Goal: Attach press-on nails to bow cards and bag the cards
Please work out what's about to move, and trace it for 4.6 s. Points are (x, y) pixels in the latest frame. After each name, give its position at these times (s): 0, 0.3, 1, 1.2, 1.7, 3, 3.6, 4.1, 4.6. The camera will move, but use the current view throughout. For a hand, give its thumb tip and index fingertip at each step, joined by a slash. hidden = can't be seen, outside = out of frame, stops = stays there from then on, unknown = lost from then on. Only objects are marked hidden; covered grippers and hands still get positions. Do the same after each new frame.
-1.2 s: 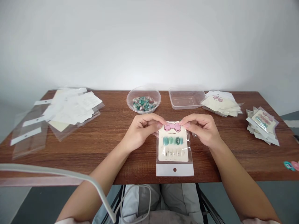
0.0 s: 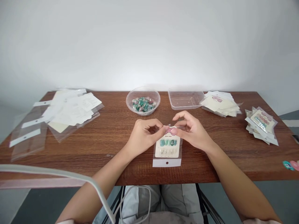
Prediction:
bagged bow card with green nails: (168, 146) (172, 147) (175, 146) (174, 148) (172, 145) (279, 120) (272, 123) (268, 121) (267, 119)
left hand: (168, 128)/(163, 136) (169, 129)/(159, 139) (168, 129)/(168, 127) (165, 131)/(168, 127) (170, 130)/(168, 125) (112, 91)/(117, 117) (102, 106)/(110, 108) unknown
right hand: (170, 133)/(173, 124) (173, 131)/(167, 127) (177, 129)/(169, 119) (179, 131)/(170, 122) (178, 128)/(171, 114) (290, 130)/outside (272, 132)/(280, 131) (272, 129)/(272, 129) (247, 122)/(253, 117)

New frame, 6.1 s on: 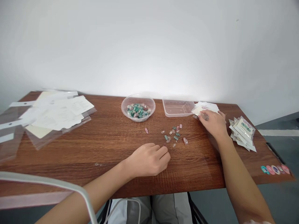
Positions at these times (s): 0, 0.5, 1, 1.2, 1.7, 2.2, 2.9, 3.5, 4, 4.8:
cream card with pink bow: hidden (208, 110) (210, 109) (212, 107) (170, 134) (163, 140) (164, 133) (166, 133) (169, 133) (168, 143)
clear bag with white header: hidden (208, 110) (211, 108) (212, 105) (167, 131) (162, 136) (164, 131) (166, 131) (170, 131) (175, 136)
left hand: (168, 158)/(161, 162) (167, 157)/(161, 161) (167, 156)/(161, 160) (167, 156)/(162, 160) (172, 159)/(171, 130) (173, 164)/(170, 132) (167, 148)/(163, 157) (164, 148)/(160, 156) (164, 149)/(158, 157) (163, 146)/(157, 160)
right hand: (200, 115)/(200, 114) (205, 115)/(203, 114) (214, 110)/(212, 109) (216, 110)/(214, 108) (177, 145)/(174, 145) (168, 154)/(165, 147) (169, 145)/(167, 146) (168, 145)/(166, 148) (170, 143)/(172, 151) (178, 139)/(178, 147)

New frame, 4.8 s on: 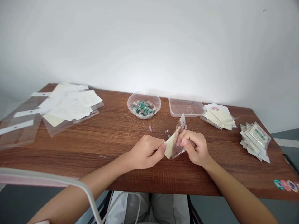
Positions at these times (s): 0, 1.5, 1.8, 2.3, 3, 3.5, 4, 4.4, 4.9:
cream card with pink bow: (171, 143) (171, 142) (171, 141) (172, 142) (168, 141) (169, 136) (152, 121) (155, 122) (157, 123)
clear bag with white header: (179, 137) (173, 136) (172, 135) (174, 137) (186, 133) (192, 126) (231, 112) (226, 108) (219, 137)
left hand: (165, 146)/(159, 158) (168, 149)/(164, 156) (169, 149)/(161, 159) (168, 150)/(161, 160) (162, 136)/(156, 154) (160, 135)/(157, 156) (141, 121)/(141, 142) (146, 120)/(149, 138) (148, 122)/(146, 140)
right hand: (182, 140)/(181, 148) (173, 151)/(171, 154) (173, 153)/(170, 156) (174, 150)/(174, 157) (189, 137)/(185, 148) (195, 133)/(191, 144) (236, 119)/(231, 126) (229, 115)/(225, 116) (215, 123)/(215, 126)

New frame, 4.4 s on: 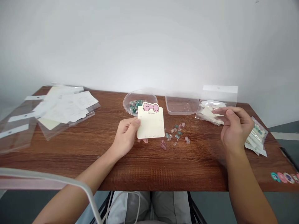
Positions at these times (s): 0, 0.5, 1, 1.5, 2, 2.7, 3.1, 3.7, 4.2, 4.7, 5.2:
cream card with pink bow: (150, 121) (152, 123) (152, 123) (152, 123) (156, 127) (156, 127) (157, 127) (158, 129) (159, 129) (160, 125) (164, 133)
clear bag with white header: (218, 105) (212, 133) (207, 134) (206, 138) (204, 144) stops
pale pink press-on nail: (183, 124) (183, 124) (183, 124) (183, 124) (183, 124) (183, 124) (183, 124) (183, 124) (183, 124) (184, 124) (170, 132)
left hand: (142, 120)/(144, 138) (143, 121)/(142, 139) (144, 121)/(143, 139) (145, 121)/(145, 139) (148, 125)/(146, 142) (149, 125)/(144, 140) (150, 125)/(145, 140) (151, 126)/(145, 141) (151, 127)/(147, 142) (156, 126)/(151, 139) (160, 130)/(159, 139)
right hand: (224, 111)/(221, 112) (211, 120)/(211, 123) (212, 123)/(204, 124) (217, 130)/(212, 134) (214, 124)/(208, 126) (191, 128)/(191, 128) (188, 128)/(187, 124) (184, 126)/(183, 124) (184, 126)/(182, 124) (186, 126)/(182, 123) (172, 133)/(167, 129)

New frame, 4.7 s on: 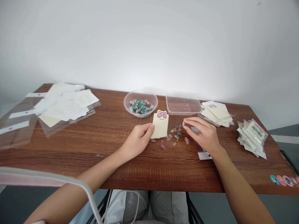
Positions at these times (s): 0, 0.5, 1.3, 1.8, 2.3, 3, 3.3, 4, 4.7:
cream card with pink bow: (160, 125) (164, 133) (165, 135) (164, 136) (164, 136) (160, 129) (149, 118) stops
pale pink press-on nail: (184, 124) (171, 132) (163, 132) (163, 133) (163, 133) (153, 124) (142, 114) hidden hidden
left hand: (156, 125)/(151, 138) (160, 130)/(159, 139) (162, 133)/(163, 141) (163, 134)/(162, 142) (162, 135)/(163, 143) (157, 123)/(158, 128) (145, 113)/(147, 118) (145, 119)/(140, 120) (146, 116)/(150, 112)
right hand: (186, 127)/(182, 123) (171, 133)/(167, 128) (167, 136)/(161, 132) (167, 135)/(161, 132) (166, 135)/(161, 133) (181, 130)/(177, 122) (179, 125)/(176, 125) (174, 134)/(170, 133) (184, 126)/(181, 125)

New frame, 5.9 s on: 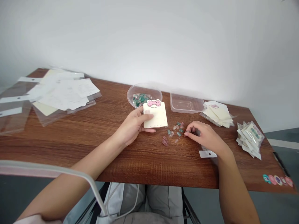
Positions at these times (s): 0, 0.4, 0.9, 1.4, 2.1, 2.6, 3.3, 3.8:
right hand: (186, 133)/(188, 135) (187, 129)/(187, 131) (183, 130)/(181, 127) (175, 129)/(173, 130) (177, 131)/(173, 130) (177, 127)/(174, 127) (174, 122)/(175, 120) (176, 122)/(175, 123)

